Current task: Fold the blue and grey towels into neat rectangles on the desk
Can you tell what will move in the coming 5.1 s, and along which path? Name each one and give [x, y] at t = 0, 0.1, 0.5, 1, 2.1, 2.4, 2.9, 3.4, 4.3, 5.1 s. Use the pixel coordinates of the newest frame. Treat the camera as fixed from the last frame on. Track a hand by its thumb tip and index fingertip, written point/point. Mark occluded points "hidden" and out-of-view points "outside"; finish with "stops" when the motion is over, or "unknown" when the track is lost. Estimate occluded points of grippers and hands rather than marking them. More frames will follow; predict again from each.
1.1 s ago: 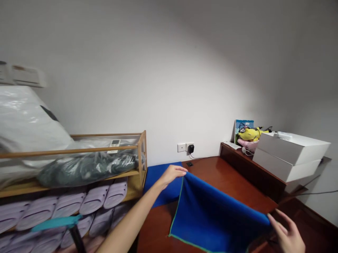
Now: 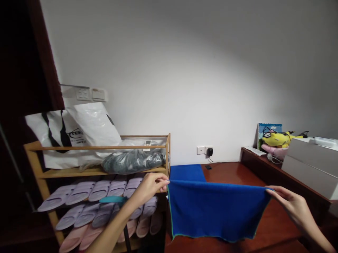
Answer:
blue towel with green trim: [217, 211] [217, 214] [213, 223] [205, 225] [201, 216] [203, 218] [200, 221] [202, 222] [197, 211] [200, 215]
left hand: [171, 181]/[169, 186] [169, 182]/[166, 189] [165, 190]/[161, 195] [172, 190]/[169, 195] [173, 191]/[175, 191] [192, 201]/[192, 190] [185, 202]/[183, 191] [188, 226]/[186, 209] [184, 199]/[181, 189] [186, 206]/[184, 196]
right hand: [268, 192]/[266, 189] [271, 195]/[269, 192] [270, 199]/[268, 198] [239, 188]/[240, 193] [222, 188]/[221, 191] [194, 201]/[194, 192] [214, 201]/[218, 193] [215, 219]/[218, 205] [202, 199]/[203, 191] [210, 209]/[210, 198]

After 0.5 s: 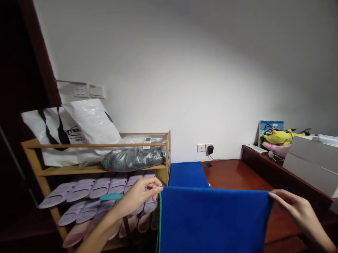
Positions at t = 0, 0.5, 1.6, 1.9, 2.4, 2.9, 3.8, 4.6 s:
blue towel with green trim: [214, 221] [206, 222] [201, 213] [204, 215] [200, 218] [202, 219] [197, 208] [200, 212]
left hand: [164, 188]/[161, 194] [172, 187]/[169, 192] [173, 188]/[175, 188] [192, 198]/[192, 187] [185, 199]/[183, 188] [188, 223]/[186, 206] [184, 196]/[181, 186] [187, 203]/[184, 193]
right hand: [272, 197]/[270, 196] [240, 186]/[240, 191] [222, 185]/[222, 188] [194, 198]/[194, 189] [215, 198]/[218, 190] [215, 216]/[218, 202] [202, 196]/[203, 188] [210, 205]/[210, 195]

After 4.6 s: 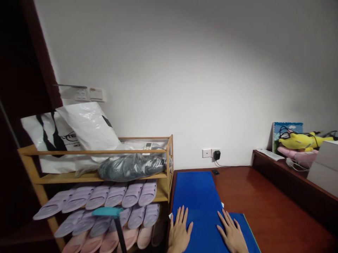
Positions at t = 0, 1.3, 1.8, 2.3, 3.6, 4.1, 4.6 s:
blue towel with green trim: [207, 235] [209, 235] [211, 239] [214, 244] [216, 238] [216, 242] [218, 249]
right hand: [219, 227]/[219, 212] [229, 228]/[234, 214] unknown

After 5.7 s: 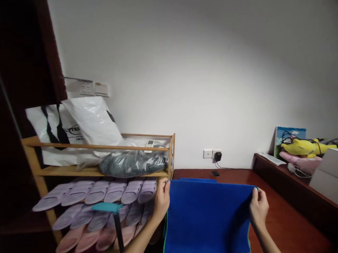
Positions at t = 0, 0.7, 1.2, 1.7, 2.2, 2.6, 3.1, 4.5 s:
blue towel with green trim: [208, 216] [203, 208] [200, 206] [200, 210] [201, 210] [203, 211] [203, 215] [199, 193]
left hand: [169, 183]/[170, 181] [176, 172]/[176, 176] [181, 180]/[180, 179] [181, 188]/[179, 182] [193, 197]/[192, 189] [189, 204]/[188, 194] [195, 240]/[195, 220] unknown
right hand: [254, 190]/[252, 191] [234, 179]/[233, 182] [225, 184]/[225, 183] [217, 191]/[222, 186] [204, 198]/[206, 191] [217, 207]/[220, 199] [211, 236]/[213, 220] [209, 220]/[211, 211]

